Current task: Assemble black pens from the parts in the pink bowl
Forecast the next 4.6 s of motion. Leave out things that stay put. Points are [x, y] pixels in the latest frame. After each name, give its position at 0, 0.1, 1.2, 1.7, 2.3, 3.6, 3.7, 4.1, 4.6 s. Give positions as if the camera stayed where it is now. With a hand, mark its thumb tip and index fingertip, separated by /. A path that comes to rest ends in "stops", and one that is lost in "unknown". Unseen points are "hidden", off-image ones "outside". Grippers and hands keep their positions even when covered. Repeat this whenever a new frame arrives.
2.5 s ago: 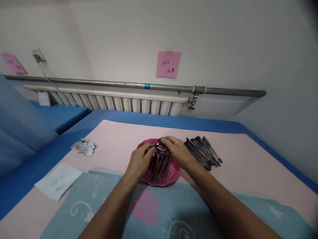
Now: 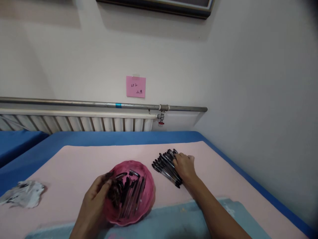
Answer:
clear pen barrel: hidden hidden hidden [144, 169] [142, 172] [141, 173] [141, 173] [138, 174] [126, 178]
left hand: [115, 176]/[114, 172] [114, 176]/[113, 172] [119, 185]/[126, 182] [113, 178]/[110, 177] [112, 176]/[110, 175] [112, 177]/[110, 176] [112, 177]/[110, 176] [117, 177]/[114, 176] [113, 175]/[112, 177]
right hand: [177, 156]/[174, 158] [175, 157]/[173, 158] [140, 178]/[136, 180] [141, 172]/[144, 167] [141, 173]/[144, 167] [141, 175]/[143, 169] [141, 175]/[143, 169] [138, 178]/[141, 171] [143, 177]/[139, 171]

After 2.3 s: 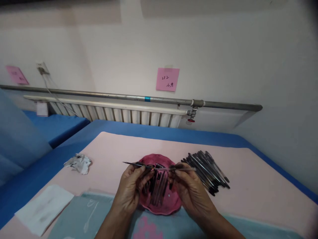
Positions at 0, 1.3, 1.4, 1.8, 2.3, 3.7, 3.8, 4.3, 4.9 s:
clear pen barrel: [176, 169] [175, 170] [175, 170] [171, 170] [158, 171] [149, 172] [150, 171] [154, 171] [153, 172]
thin black ink refill: [139, 165] [139, 165] [139, 165] [141, 167] [136, 165] [131, 158] [133, 159] [135, 163] [135, 162]
right hand: [175, 171]/[178, 165] [176, 172]/[177, 166] [176, 173]/[177, 167] [172, 175]/[174, 168] [175, 174]/[171, 167] [167, 178]/[166, 177] [166, 178]/[166, 177] [167, 177]/[166, 176] [165, 183]/[161, 181]

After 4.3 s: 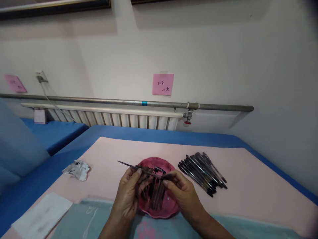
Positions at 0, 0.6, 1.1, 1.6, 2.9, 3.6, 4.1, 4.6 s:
clear pen barrel: [152, 174] [151, 175] [152, 177] [150, 180] [123, 169] stops
thin black ink refill: [133, 167] [133, 166] [133, 167] [135, 164] [123, 157] [126, 158] stops
left hand: [144, 168]/[142, 168] [144, 168]/[141, 169] [143, 168]/[141, 170] [143, 167]/[143, 169] [124, 159]/[128, 161] [126, 161]/[129, 162] stops
right hand: [164, 180]/[164, 179] [163, 185]/[159, 184] [163, 186]/[159, 185] [160, 190]/[158, 192] [163, 156]/[160, 158] [160, 166]/[159, 169] [152, 177]/[145, 178] [153, 173]/[150, 176]

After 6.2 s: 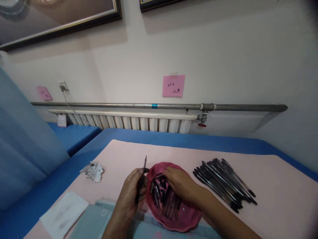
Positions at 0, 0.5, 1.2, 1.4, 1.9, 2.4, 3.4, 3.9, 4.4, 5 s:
clear pen barrel: [141, 181] [158, 186] [156, 186] [155, 187] [151, 189] [140, 183] [144, 184] [144, 184] [144, 184] [145, 186]
thin black ink refill: [144, 166] [161, 175] hidden hidden hidden hidden hidden hidden hidden hidden
black pen grip sleeve: hidden [169, 158] [164, 164] [162, 167] [157, 174] [145, 166] [148, 168] [148, 166] [149, 168] [151, 170]
left hand: [144, 167]/[147, 171] [162, 178]/[159, 187] [161, 180]/[159, 182] [159, 180]/[158, 179] [157, 177]/[157, 170] [144, 168]/[145, 175] [148, 169]/[147, 176] [148, 169]/[147, 175] [149, 170]/[149, 175] [152, 172]/[149, 181]
right hand: [167, 177]/[160, 178] [171, 157]/[171, 155] [165, 164]/[165, 161] [163, 168]/[164, 162] [159, 172]/[159, 161] [182, 165]/[179, 166] unknown

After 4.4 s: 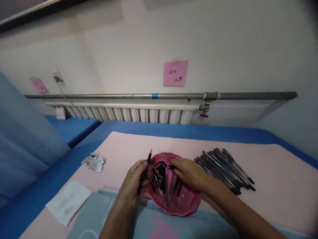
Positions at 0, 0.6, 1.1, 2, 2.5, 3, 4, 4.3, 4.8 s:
clear pen barrel: [144, 174] [146, 176] [154, 177] [154, 178] [157, 180] [158, 179] stops
left hand: [149, 161]/[149, 165] [152, 162]/[150, 170] [160, 170]/[160, 176] [161, 171]/[159, 178] [162, 173]/[157, 180] [164, 172]/[163, 177] [162, 169]/[162, 173] stops
right hand: [174, 169]/[171, 171] [170, 167]/[167, 169] [171, 161]/[170, 158] [170, 164]/[166, 154] [171, 167]/[166, 156] [169, 166]/[167, 155] [167, 161]/[165, 160] stops

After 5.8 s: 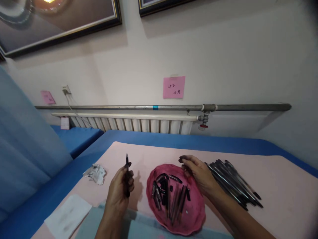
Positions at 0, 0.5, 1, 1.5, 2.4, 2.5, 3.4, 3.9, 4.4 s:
clear pen barrel: [127, 177] [136, 177] [137, 179] [143, 182] [155, 186] [157, 186] [233, 167] hidden hidden
black pen grip sleeve: [127, 161] [134, 162] [136, 163] [146, 167] hidden hidden hidden hidden hidden
silver pen tip cone: [127, 155] [133, 156] [135, 157] [148, 161] hidden hidden hidden hidden hidden
black pen cap: [175, 179] [175, 179] [175, 179] [174, 176] [168, 177] [168, 178] [230, 152] [233, 166] hidden
left hand: [132, 166]/[131, 166] [136, 170]/[135, 167] [137, 167]/[138, 166] [148, 171]/[148, 172] [160, 185]/[160, 187] [161, 186]/[161, 188] [163, 181]/[161, 174] [161, 180]/[160, 176] [149, 174]/[149, 173]
right hand: [182, 159]/[181, 158] [183, 161]/[182, 159] [186, 160]/[185, 158] [181, 181]/[176, 182] [174, 175]/[167, 170] [173, 176]/[167, 167] [230, 160]/[224, 156] [235, 169]/[229, 167] [202, 182]/[195, 181]

